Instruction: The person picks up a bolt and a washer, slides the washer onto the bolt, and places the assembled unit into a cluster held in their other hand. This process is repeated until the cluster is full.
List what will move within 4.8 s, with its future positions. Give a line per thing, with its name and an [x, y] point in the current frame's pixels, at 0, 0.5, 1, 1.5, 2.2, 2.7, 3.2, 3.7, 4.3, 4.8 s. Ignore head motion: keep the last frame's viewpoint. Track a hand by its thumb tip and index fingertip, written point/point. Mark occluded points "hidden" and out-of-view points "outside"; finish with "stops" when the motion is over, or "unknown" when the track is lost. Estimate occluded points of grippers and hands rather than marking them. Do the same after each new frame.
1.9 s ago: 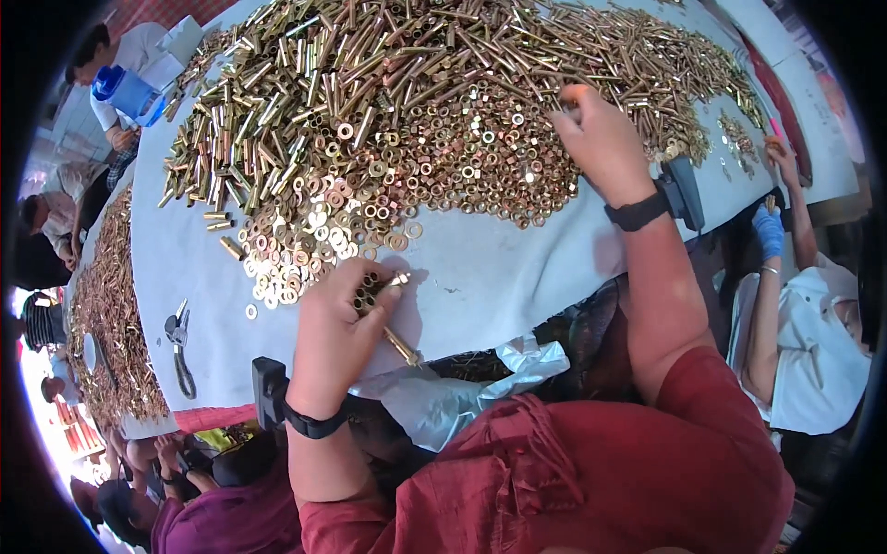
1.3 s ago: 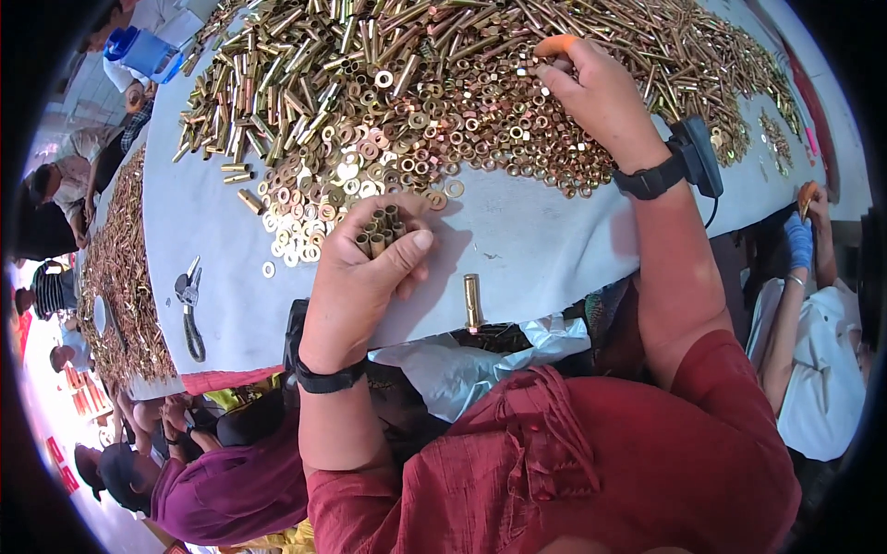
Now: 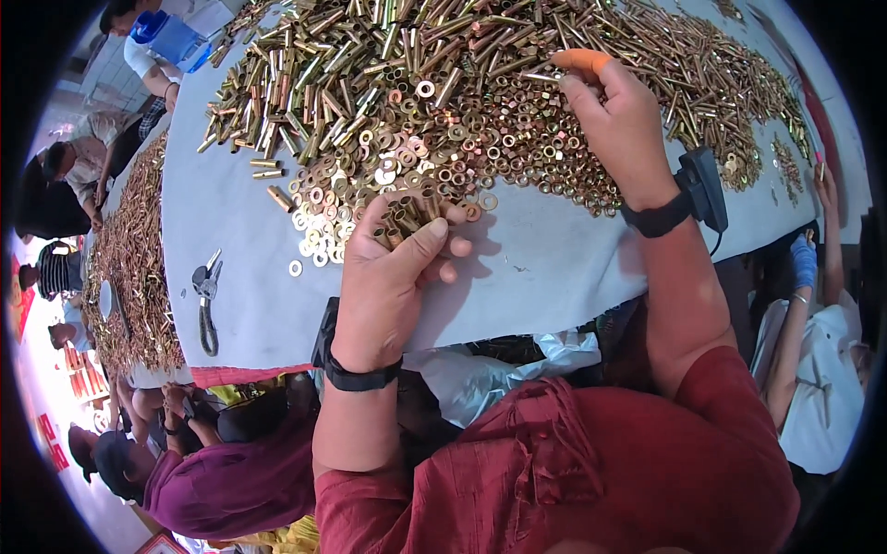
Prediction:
bunch of brass sleeves: [407, 219] [390, 226] [393, 231] [366, 227] [354, 215] [417, 235] [395, 236] [397, 238] [420, 233] [423, 245]
brass threaded bolt: [543, 78] [505, 137] [460, 209] [453, 219] [386, 192] [449, 216] [434, 212] [433, 216] [453, 213] [459, 232]
flat brass washer: [488, 201] hidden hidden hidden [467, 214] [453, 212] [437, 211] [435, 216] [456, 211] [462, 231]
left hand: [438, 224]/[436, 199] [427, 222]/[422, 204] [423, 230]/[421, 208] [413, 218]/[410, 194] [389, 200]/[390, 188] [452, 239]/[439, 225] [435, 234]/[425, 220] [432, 236]/[422, 222] [451, 235]/[444, 219] [456, 251]/[447, 233]
right hand: [568, 81]/[564, 64] [480, 242]/[485, 220] [482, 226]/[480, 203] [480, 234]/[457, 194] [481, 222]/[480, 198] [474, 202]/[464, 187] [471, 213]/[457, 178] [489, 196]/[482, 176] [479, 213]/[466, 191] [480, 235]/[470, 206]

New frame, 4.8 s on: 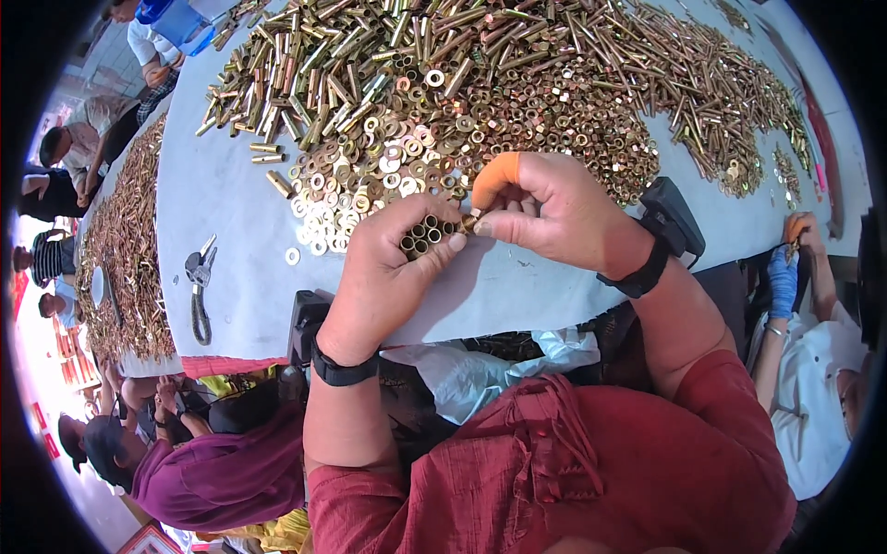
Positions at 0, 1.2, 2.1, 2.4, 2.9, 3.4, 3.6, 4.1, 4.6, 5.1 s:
bunch of brass sleeves: [427, 235] [430, 232] [435, 234] [439, 232] [427, 227] [429, 226] [434, 228] [431, 228] [425, 227] [441, 224]
right hand: [486, 227]/[476, 197] [491, 225]/[481, 201] [485, 222]/[483, 203] [474, 212]/[489, 200] [475, 215]/[475, 192] [477, 217]/[474, 196] [482, 212]/[477, 194] [478, 218]/[478, 200] [477, 221]/[478, 200] [479, 208]/[485, 199]

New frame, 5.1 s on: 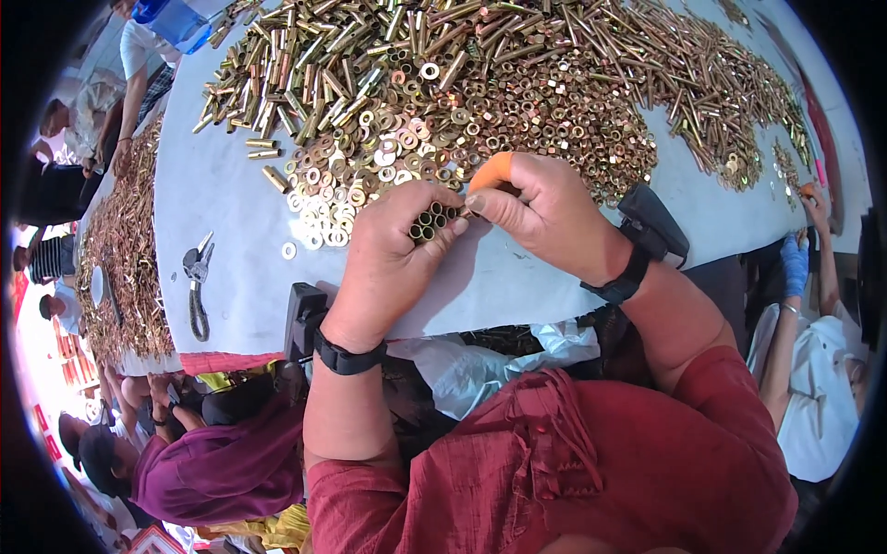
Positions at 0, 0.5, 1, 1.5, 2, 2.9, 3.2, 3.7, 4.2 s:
bunch of brass sleeves: [432, 222] [450, 208] [454, 198] [440, 259] [449, 299] [432, 213] [440, 213] [427, 212] [424, 208]
brass threaded bolt: [464, 211] hidden hidden hidden hidden [473, 188] [485, 186] [471, 183] hidden
left hand: [460, 228]/[453, 208] [474, 215]/[459, 199] [477, 212]/[457, 193] [465, 280]/[448, 268] [477, 308]/[456, 305] [470, 207]/[463, 194] [477, 205]/[468, 193] [463, 203]/[455, 193] [455, 202]/[450, 192]
right hand: [470, 205]/[476, 196] [497, 204]/[489, 183] [510, 194]/[487, 180] [499, 239]/[488, 231] [487, 256]/[495, 246] [511, 170]/[488, 167] [509, 163]/[485, 169] [508, 168]/[487, 177] [500, 181]/[479, 176]

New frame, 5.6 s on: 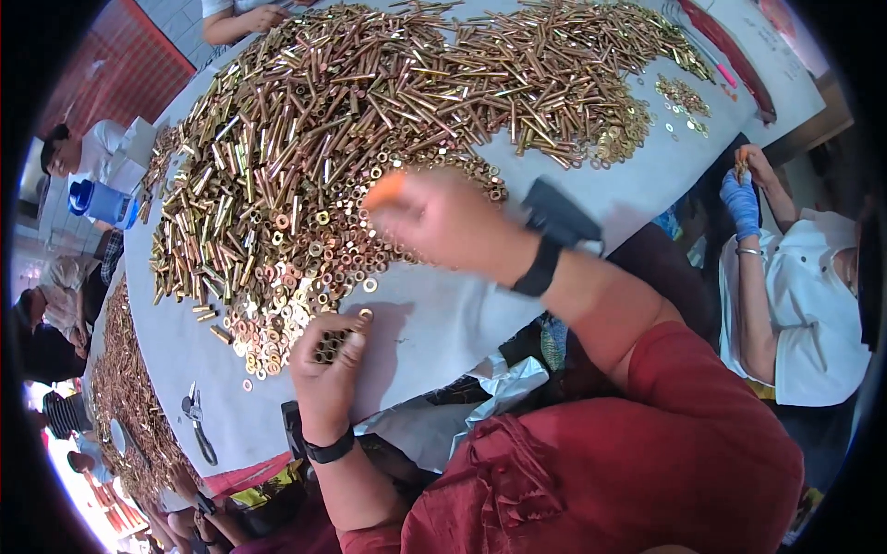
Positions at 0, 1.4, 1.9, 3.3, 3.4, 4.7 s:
bunch of brass sleeves: [330, 346] [401, 405] [319, 337] [275, 343] [275, 344] [323, 339]
brass threaded bolt: hidden hidden [339, 286] [282, 315] [286, 314] [342, 310]
flat brass washer: [366, 314] [366, 314] [366, 314] [366, 314] [366, 314] [343, 306]
left hand: [360, 332]/[356, 328] [421, 419]/[428, 410] [346, 331]/[342, 321] [287, 322]/[295, 319] [289, 322]/[296, 318] [345, 326]/[337, 318]
right hand: [379, 221]/[373, 203] [424, 149]/[427, 141] [359, 287]/[350, 269] [377, 298]/[360, 277] [382, 306]/[369, 285] [358, 295]/[341, 281]

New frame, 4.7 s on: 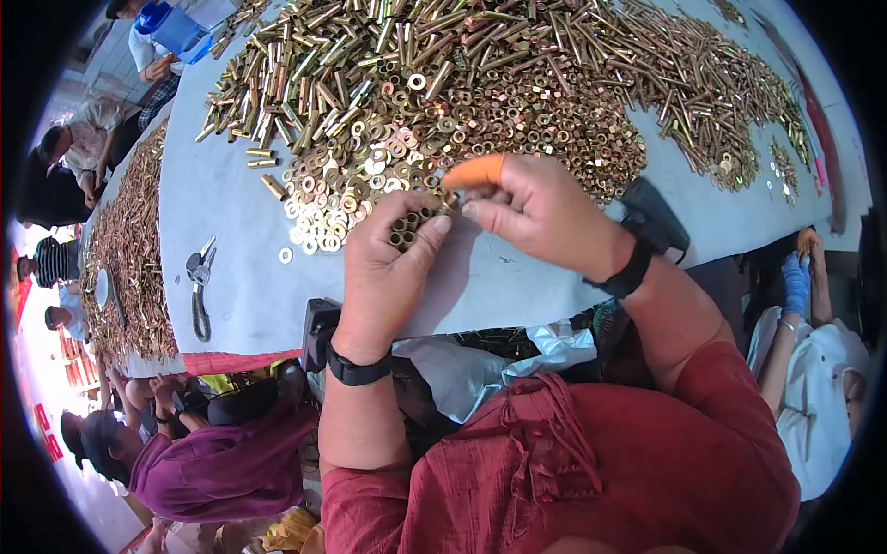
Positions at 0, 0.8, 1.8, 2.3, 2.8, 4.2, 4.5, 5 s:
bunch of brass sleeves: [409, 229] [409, 229] [376, 245] [395, 229] [406, 227] [357, 221] [347, 222] [348, 219]
brass threaded bolt: hidden hidden hidden hidden hidden [455, 191] [437, 207] [441, 206]
left hand: [443, 223]/[435, 211] [438, 226]/[432, 217] [414, 227]/[403, 236] [432, 220]/[426, 215] [440, 219]/[434, 212] [391, 201]/[396, 190] [380, 196]/[385, 186] [383, 195]/[381, 189]
right hand: [479, 192]/[463, 171] [466, 201]/[456, 182] [442, 233]/[458, 204] [472, 211]/[466, 192] [471, 209]/[456, 198] [489, 188]/[463, 168] [473, 210]/[451, 193] [468, 215]/[446, 192]

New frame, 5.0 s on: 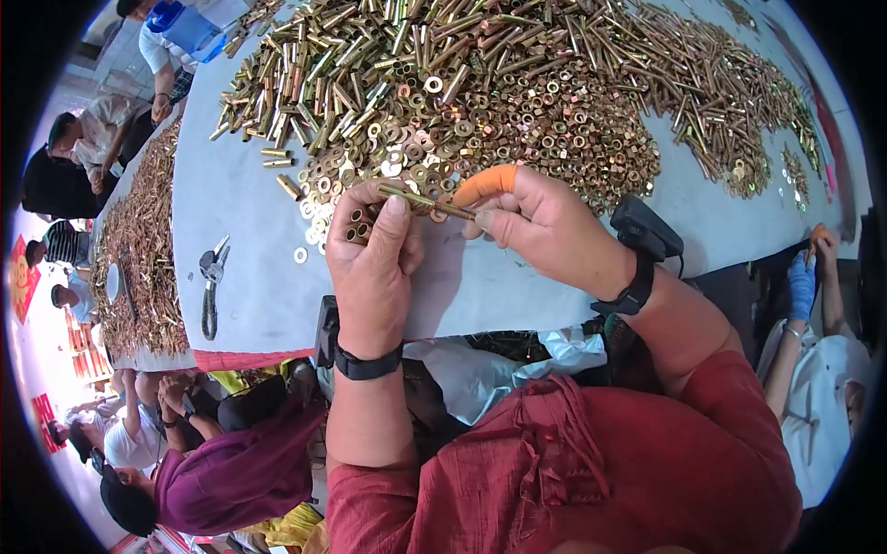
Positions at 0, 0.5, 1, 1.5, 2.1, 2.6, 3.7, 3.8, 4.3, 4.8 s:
bunch of brass sleeves: [362, 223] [384, 223] [358, 225] [415, 239] [412, 240] [430, 240] [395, 233] [398, 232] [412, 237] [412, 235]
brass threaded bolt: [455, 211] [457, 224] [393, 188] [457, 213] [455, 216] [471, 218] [436, 210] [443, 208] [455, 213] [456, 209]
flat brass washer: hidden hidden hidden hidden hidden [478, 211] [439, 207] [445, 207] [456, 212] [457, 208]
left hand: [397, 199]/[395, 193] [422, 201]/[423, 205] [390, 199]/[393, 198] [451, 225]/[446, 219] [456, 232]/[449, 228] [468, 235]/[456, 227] [444, 223]/[439, 218] [443, 220]/[438, 215] [453, 230]/[446, 225] [452, 230]/[445, 226]
right hand: [482, 220]/[460, 196] [473, 236]/[446, 193] [507, 216]/[503, 189] [515, 203]/[517, 187] [518, 209]/[518, 190] [491, 214]/[491, 198] [510, 195]/[499, 168] [507, 210]/[500, 184] [506, 213]/[504, 198] [519, 229]/[504, 212]

